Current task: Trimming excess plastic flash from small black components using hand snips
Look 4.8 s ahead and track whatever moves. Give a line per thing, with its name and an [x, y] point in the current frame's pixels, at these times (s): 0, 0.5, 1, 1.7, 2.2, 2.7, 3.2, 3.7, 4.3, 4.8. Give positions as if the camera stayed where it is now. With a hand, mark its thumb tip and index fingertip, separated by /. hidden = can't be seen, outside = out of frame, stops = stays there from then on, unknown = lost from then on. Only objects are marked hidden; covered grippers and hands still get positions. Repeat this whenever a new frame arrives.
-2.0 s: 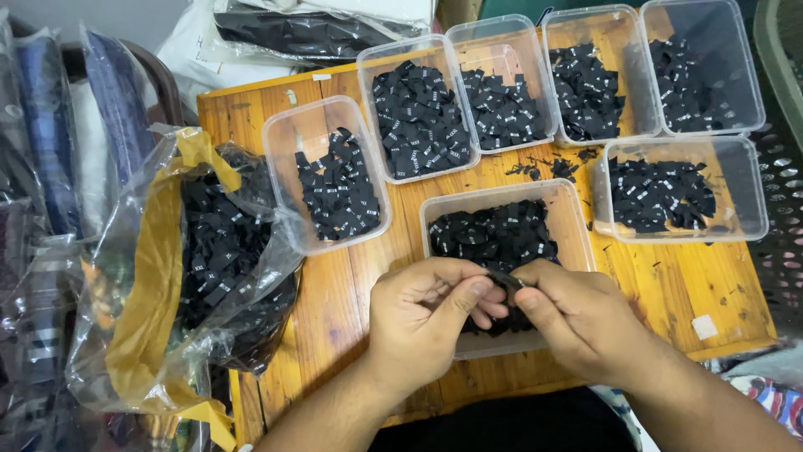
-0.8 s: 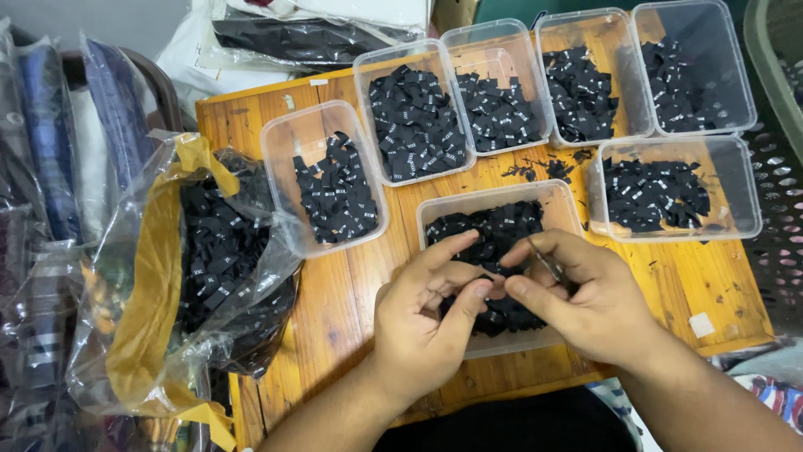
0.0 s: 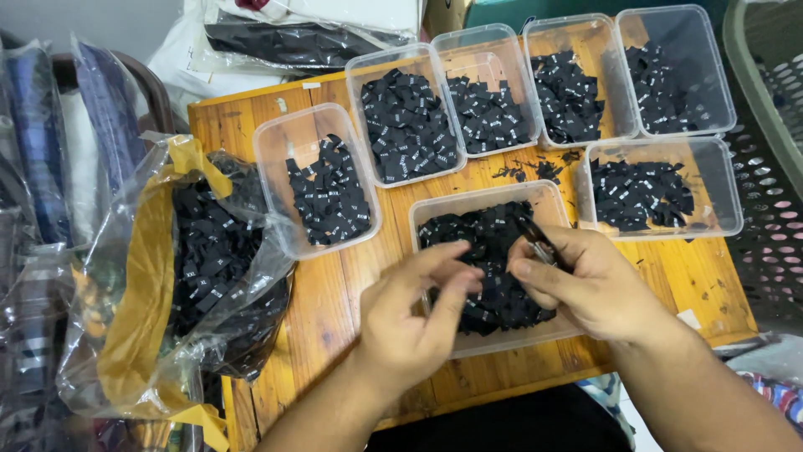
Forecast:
small metal thread snips: [542, 246] [572, 139] [574, 189] [568, 235] [567, 246] [571, 221] [563, 228] [562, 220] [569, 221] [559, 214]
small black size label: [512, 265] [538, 141] hidden hidden hidden hidden hidden hidden hidden hidden
small black size label: hidden hidden hidden hidden hidden [517, 237] [515, 230] [516, 220] [526, 221] [507, 205]
left hand: [467, 279]/[464, 247] [448, 264]/[447, 282] [442, 248]/[465, 241] [489, 304]/[490, 307] [475, 306]/[484, 314] [521, 249]/[512, 223] [526, 245]/[521, 230] [517, 225]/[512, 217] [519, 228]/[513, 189] [500, 212]/[503, 209]
right hand: [517, 266]/[516, 275] [547, 142]/[559, 154] [550, 178]/[535, 166] [550, 226]/[529, 204] [541, 227]/[528, 213] [539, 223]/[537, 205] [522, 229]/[524, 221] [523, 230]/[521, 211] [533, 220]/[532, 220] [569, 221]/[535, 212]

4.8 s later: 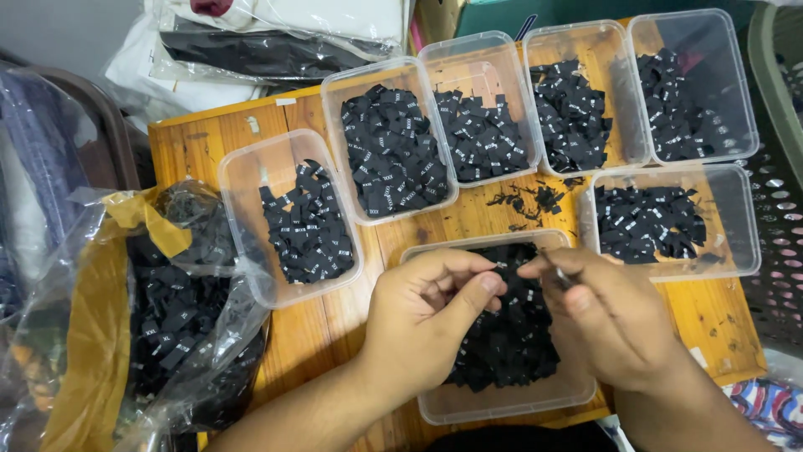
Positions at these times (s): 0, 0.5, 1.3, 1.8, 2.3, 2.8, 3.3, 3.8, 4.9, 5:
small metal thread snips: [561, 277] [525, 302] [524, 304] [526, 304] [526, 303] [528, 310] stops
small black size label: [501, 271] [500, 292] [500, 296] [502, 294] [505, 296] stops
left hand: [493, 281]/[497, 275] [491, 290]/[497, 295] [494, 301]/[498, 295] [494, 301]/[501, 296] [499, 301]/[504, 299] [502, 307]/[507, 309] [499, 303]/[510, 309] [499, 301]/[507, 307] [499, 303]/[503, 315] [499, 305]/[502, 313]
right hand: [572, 292]/[534, 268] [536, 321]/[511, 303] [534, 324]/[513, 307] stops

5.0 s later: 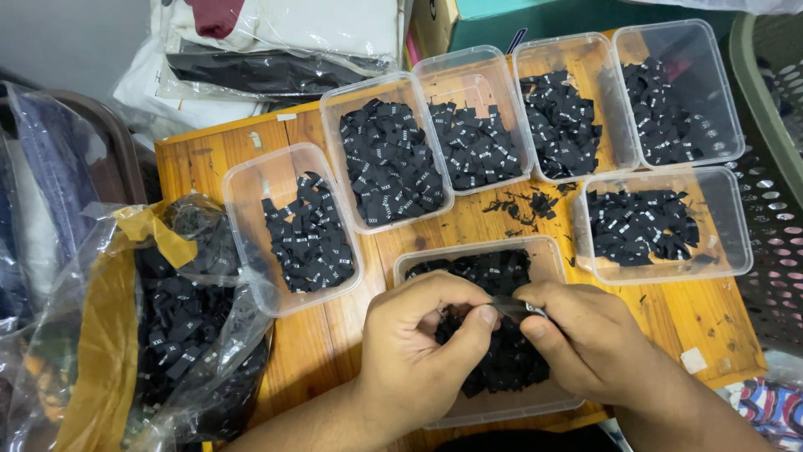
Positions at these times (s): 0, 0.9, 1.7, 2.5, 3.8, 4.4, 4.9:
small metal thread snips: [523, 308] [521, 309] [519, 311] [565, 295] [570, 283] [547, 300] [570, 285]
small black size label: [494, 303] [495, 303] [494, 305] [521, 307] [516, 304] [499, 318] [512, 308]
left hand: [490, 306]/[493, 313] [490, 306]/[493, 314] [491, 306]/[494, 317] [522, 329]/[513, 290] [499, 320]/[480, 325] [499, 330]/[489, 248] [519, 324]/[521, 298]
right hand: [530, 325]/[511, 309] [533, 323]/[514, 316] [527, 326]/[512, 316] [532, 302]/[533, 313] [537, 300]/[529, 292] [513, 315]/[507, 308] [527, 302]/[526, 311]

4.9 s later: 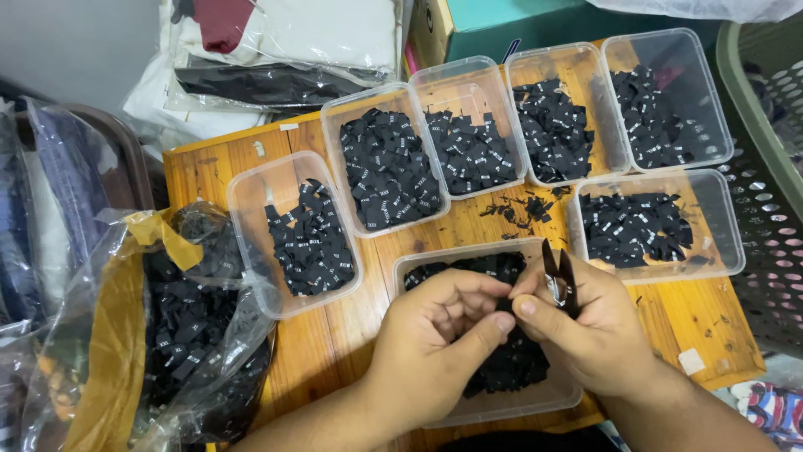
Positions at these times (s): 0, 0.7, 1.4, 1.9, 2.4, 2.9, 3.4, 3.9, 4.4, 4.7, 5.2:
small metal thread snips: [560, 282] [515, 296] [515, 307] [515, 307] [514, 307] [511, 307] [513, 305] [516, 311] [515, 312] [515, 312] [518, 305]
small black size label: [504, 305] [486, 290] [491, 296] [491, 298] [490, 299] [491, 299] [491, 298] [491, 301] [491, 303] [491, 303] [498, 301]
left hand: [510, 320]/[512, 295] [478, 296]/[486, 283] [483, 302]/[488, 300] [488, 308]/[490, 302] [487, 306]/[491, 307] [485, 308]/[491, 309] [481, 305]/[489, 303] [483, 308]/[487, 303] [485, 311]/[487, 308] [485, 310]/[487, 307] [486, 307]/[491, 299]
right hand: [518, 300]/[519, 309] [529, 303]/[512, 329] [518, 324]/[505, 322] [516, 322]/[505, 326] [516, 324]/[502, 327] [516, 320]/[505, 327] [518, 319]/[502, 322] [516, 327]/[505, 328] [515, 329]/[503, 332] [516, 330]/[501, 332] [525, 322]/[509, 319]

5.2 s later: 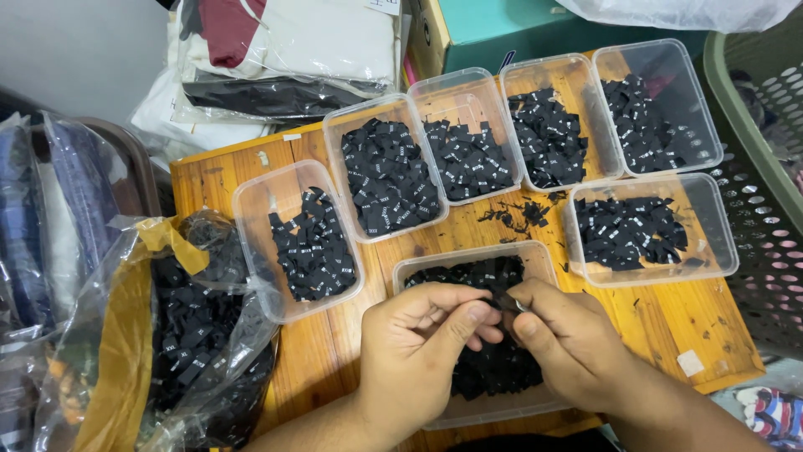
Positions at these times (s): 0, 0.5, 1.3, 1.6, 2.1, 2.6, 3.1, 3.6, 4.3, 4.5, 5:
small metal thread snips: [514, 305] [513, 310] [508, 311] [514, 307] [514, 312] [514, 312] [536, 286] [547, 296] [579, 209] [556, 176] [555, 225]
small black size label: [494, 300] [490, 302] [489, 303] [494, 303] [493, 306] [492, 306] [497, 303] [498, 310] [533, 203] [519, 175] hidden
left hand: [483, 307]/[488, 298] [482, 311]/[488, 306] [483, 313]/[485, 310] [484, 313]/[489, 308] [487, 316]/[493, 317] [488, 314]/[493, 315] [491, 315]/[502, 298] [498, 319]/[498, 276] [479, 354]/[484, 344] [468, 358]/[473, 365] [442, 338]/[467, 331]
right hand: [521, 321]/[507, 320] [513, 328]/[497, 320] [511, 325]/[501, 327] [520, 321]/[505, 325] [516, 325]/[502, 326] [515, 327]/[504, 328] [539, 305]/[521, 314] [509, 306]/[508, 314] [540, 209]/[548, 212] [526, 179]/[526, 186] [530, 222]/[515, 200]

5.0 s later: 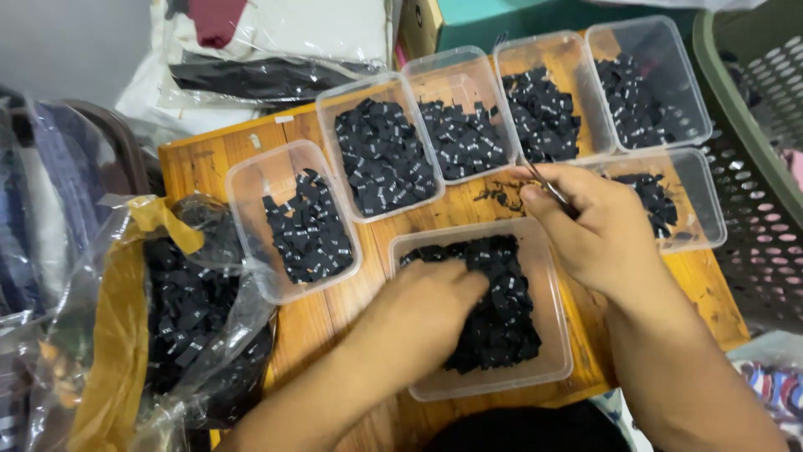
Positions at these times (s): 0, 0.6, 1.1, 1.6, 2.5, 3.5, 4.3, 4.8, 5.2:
small metal thread snips: [555, 193] [598, 261] [608, 278] [600, 253] [599, 272] [601, 294] [588, 304] [558, 313] [546, 310]
small black size label: hidden hidden hidden hidden hidden [501, 299] [539, 300] stops
left hand: [443, 310]/[467, 303] [474, 310]/[487, 304] [469, 282]/[492, 275] [495, 285]/[499, 286] [518, 265]/[512, 275] [505, 303]/[494, 325] [535, 307]/[542, 302] [528, 309]/[537, 314] [533, 307]/[539, 315]
right hand: [529, 191]/[514, 170] [573, 252]/[552, 237] [571, 273]/[565, 247] [565, 256]/[570, 232] [562, 267]/[564, 244] [556, 294]/[553, 296] [609, 316]/[548, 301] [569, 336]/[557, 350] [561, 330]/[543, 340]

